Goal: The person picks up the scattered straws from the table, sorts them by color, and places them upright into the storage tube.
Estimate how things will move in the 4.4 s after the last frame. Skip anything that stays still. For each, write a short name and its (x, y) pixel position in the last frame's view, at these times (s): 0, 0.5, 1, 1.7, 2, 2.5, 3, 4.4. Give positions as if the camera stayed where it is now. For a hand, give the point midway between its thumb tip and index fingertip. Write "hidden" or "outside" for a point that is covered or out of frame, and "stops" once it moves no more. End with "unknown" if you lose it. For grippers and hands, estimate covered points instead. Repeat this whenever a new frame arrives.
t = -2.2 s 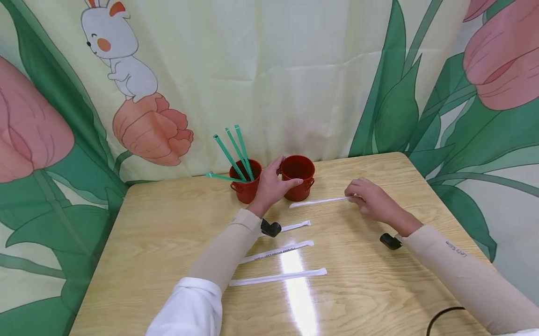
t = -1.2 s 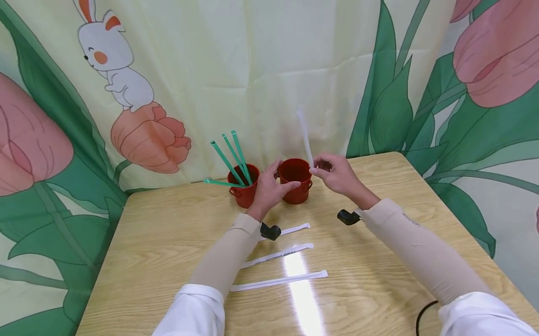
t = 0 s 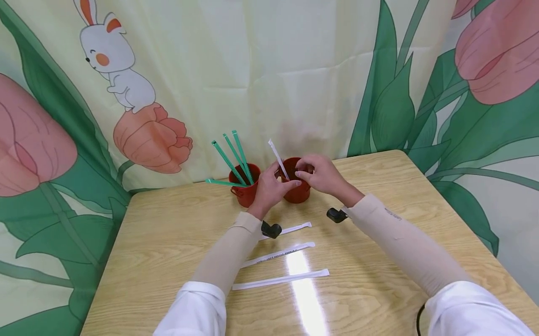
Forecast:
white paper-wrapped straw: (285, 231) (285, 231) (285, 231) (284, 232) (284, 233) (290, 229) (303, 218) (302, 168)
right hand: (299, 172) (302, 187) (299, 218) (291, 234) (293, 235) (305, 229) (330, 217) (315, 178)

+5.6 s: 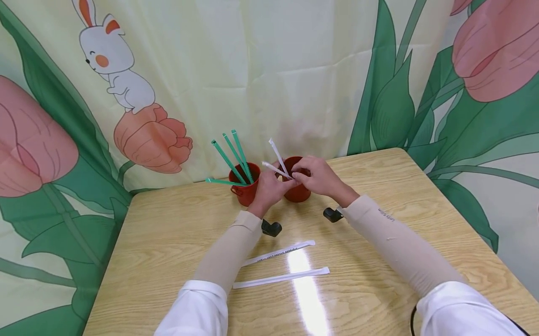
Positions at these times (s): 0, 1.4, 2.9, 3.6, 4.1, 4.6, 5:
white wrapped straw with printed text: (278, 252) (278, 252) (284, 242) (292, 198) (289, 169) (289, 162) (290, 151)
right hand: (296, 174) (291, 247) (311, 233) (310, 200) (305, 176) (302, 169) (301, 167)

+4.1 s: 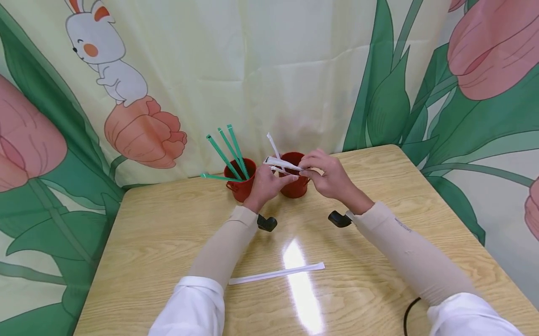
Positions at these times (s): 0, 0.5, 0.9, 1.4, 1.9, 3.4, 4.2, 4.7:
white wrapped straw with printed text: (286, 165) (286, 158) (287, 147) (288, 145) (280, 168) stops
long white paper-wrapped straw: (277, 273) (277, 273) (277, 273) (277, 273) (277, 273) (277, 273) (275, 293) (280, 265)
right hand: (302, 173) (299, 165) (298, 163) (298, 163) (300, 170) (295, 268) (302, 276) (307, 247)

